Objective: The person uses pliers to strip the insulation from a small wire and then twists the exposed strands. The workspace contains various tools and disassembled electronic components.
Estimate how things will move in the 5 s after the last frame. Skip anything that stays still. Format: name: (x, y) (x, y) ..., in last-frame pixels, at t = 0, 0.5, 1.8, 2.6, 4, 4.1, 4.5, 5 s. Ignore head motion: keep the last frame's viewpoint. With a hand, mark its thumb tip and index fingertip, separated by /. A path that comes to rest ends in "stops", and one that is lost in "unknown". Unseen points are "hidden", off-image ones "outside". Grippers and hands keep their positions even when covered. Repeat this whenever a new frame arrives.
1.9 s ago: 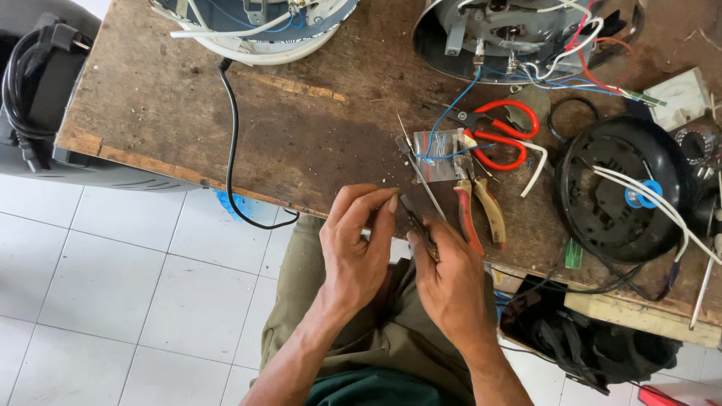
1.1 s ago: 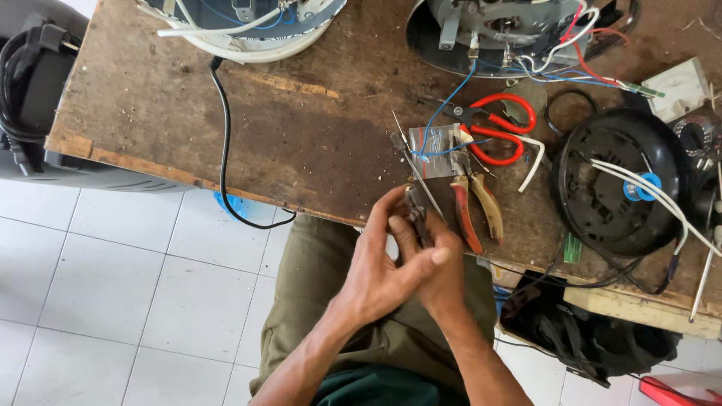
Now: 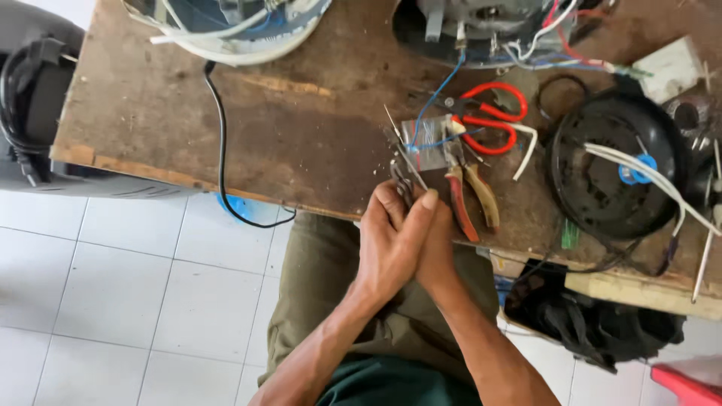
dark metal cutting pliers: (404, 188) (404, 212) (403, 221) (400, 226) (428, 217) (422, 208) (419, 211) (427, 216)
left hand: (430, 198)/(412, 190) (390, 190)/(395, 173) (379, 197)/(389, 188) (376, 196)/(389, 195) (436, 257)/(399, 181) (460, 291)/(403, 190) (454, 245)/(421, 198) (392, 209)/(408, 180)
right hand: (387, 195)/(390, 196) (387, 215)/(392, 239) (395, 236)/(392, 240) (389, 240)/(398, 261) (395, 211)/(397, 233) (397, 212)/(401, 235) (395, 207)/(404, 234) (404, 213)/(393, 203)

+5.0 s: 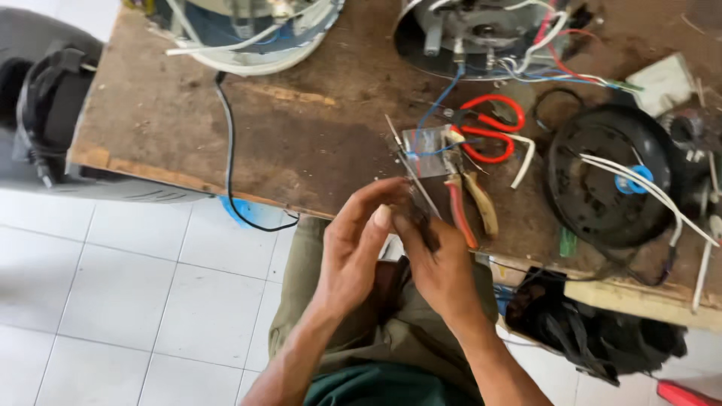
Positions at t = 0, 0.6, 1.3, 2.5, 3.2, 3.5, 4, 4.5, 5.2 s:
dark metal cutting pliers: (420, 220) (414, 237) (411, 233) (405, 260) (406, 259) (405, 255) stops
tiny wire piece with metal terminal: hidden (408, 208) (404, 201) hidden (382, 211) (381, 213) (384, 216) (386, 216) (389, 220)
left hand: (383, 213)/(399, 185) (396, 218)/(410, 205) (395, 219)/(400, 190) (392, 228)/(400, 234) (372, 213)/(382, 212) (374, 215)/(380, 219) (378, 217)/(382, 224) (380, 218)/(385, 224) (383, 218)/(388, 220)
right hand: (398, 217)/(387, 207) (399, 254)/(402, 282) (386, 237)/(405, 266) (393, 274)/(382, 266) (394, 278)/(382, 278) (394, 275)/(386, 285) (395, 273)/(390, 278) stops

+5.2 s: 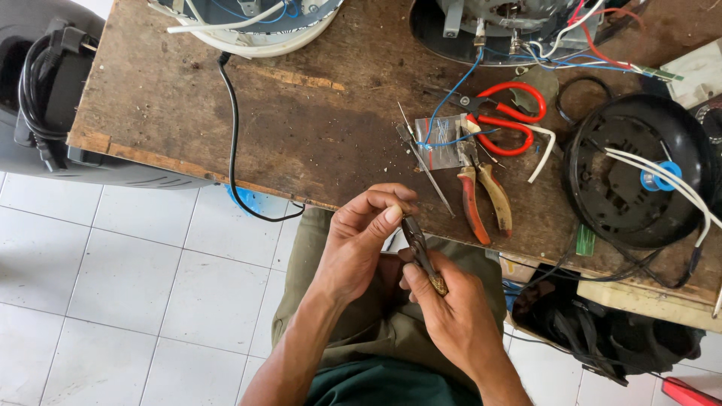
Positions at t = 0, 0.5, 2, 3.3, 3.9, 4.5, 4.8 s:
dark metal cutting pliers: (417, 247) (416, 249) (417, 252) (416, 264) (409, 257) (400, 246) (392, 244)
left hand: (397, 212)/(402, 215) (396, 214)/(401, 214) (397, 218)/(408, 219) (420, 258)/(414, 233) (427, 256)/(421, 252) (422, 251)/(405, 256) (406, 250)/(405, 260)
right hand: (410, 268)/(404, 273) (408, 269)/(413, 288) (407, 272)/(408, 280) (403, 267)/(402, 275) (393, 279)/(393, 274) (383, 301)/(406, 309) (375, 292)/(392, 262)

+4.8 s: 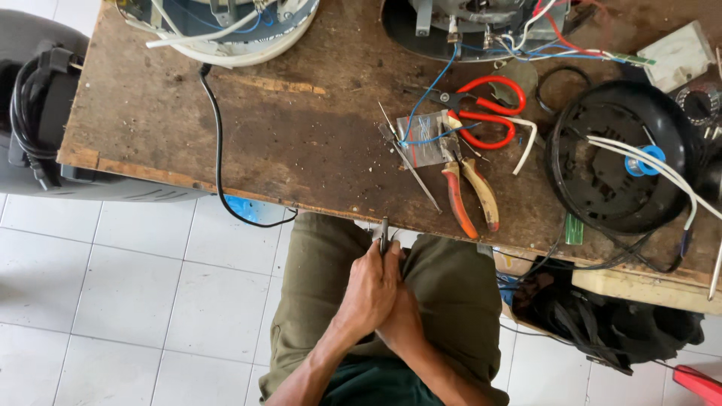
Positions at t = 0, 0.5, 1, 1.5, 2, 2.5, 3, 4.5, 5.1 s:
thin metal tweezers: (412, 169) (407, 165) (429, 196) (421, 213) (413, 230) hidden hidden hidden (410, 224)
tiny wire piece with metal terminal: (385, 219) (383, 218) hidden hidden hidden hidden (400, 215) hidden hidden
right hand: (371, 292)/(387, 261) (408, 174)/(404, 159) (433, 202)/(421, 193) (435, 232)/(413, 208) (442, 245)/(415, 224) (412, 232)/(411, 237) (432, 218)/(422, 204) (403, 206)/(393, 203) (422, 224)/(407, 225)

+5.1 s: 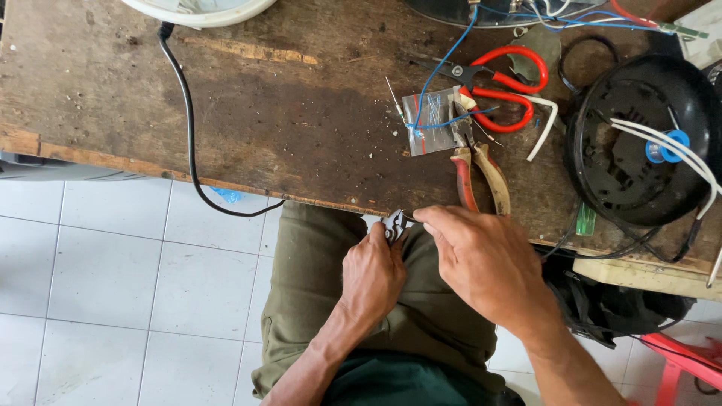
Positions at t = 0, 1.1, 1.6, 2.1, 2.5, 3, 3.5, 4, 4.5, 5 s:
thin metal tweezers: (416, 221) (429, 203) (421, 201) (420, 204) (420, 203) (415, 220) hidden hidden hidden (428, 198)
left hand: (400, 240)/(386, 243) (407, 233)/(394, 243) (406, 233)/(394, 253) (405, 232)/(396, 251) (407, 233)/(398, 251) (398, 242)/(387, 244) stops
right hand: (431, 222)/(413, 222) (416, 209)/(416, 192) (403, 200)/(395, 198) (399, 204)/(390, 204) (411, 203)/(398, 192) (433, 224)/(411, 218) (436, 237)/(415, 215) (425, 229)/(410, 216) (417, 198)/(401, 190) (412, 193)/(400, 194)

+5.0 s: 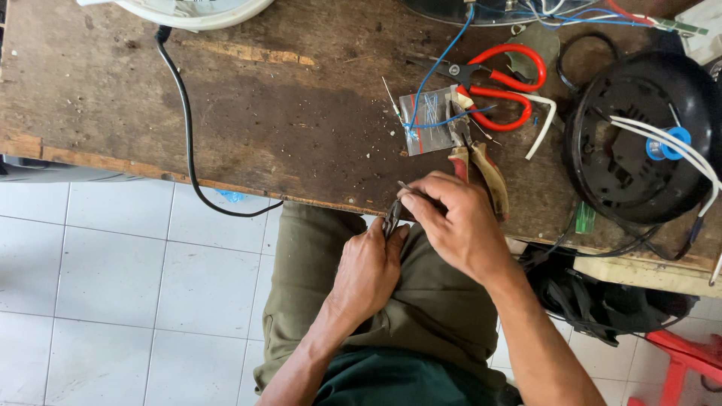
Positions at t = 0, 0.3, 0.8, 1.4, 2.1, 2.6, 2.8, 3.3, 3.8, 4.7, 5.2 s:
thin metal tweezers: (425, 197) (416, 194) hidden hidden hidden (415, 219) (416, 219) (417, 220) (418, 220) (414, 213) (415, 211)
left hand: (403, 229)/(390, 243) (403, 230)/(389, 243) (404, 230)/(391, 243) (405, 230)/(390, 242) (410, 224)/(397, 240) (395, 245)/(385, 243) (391, 248)/(381, 243) (386, 250)/(381, 247) (391, 248)/(382, 246) (404, 237)/(398, 266) (393, 239)/(387, 266)
right hand: (409, 192)/(398, 194) (400, 191)/(397, 199) (402, 198)/(390, 200) (406, 201)/(393, 202) (432, 201)/(413, 184) (432, 222)/(412, 221) (439, 233)/(418, 218) (438, 240)/(416, 216) (427, 221)/(412, 215) (417, 214)/(406, 199) (419, 214)/(406, 200)

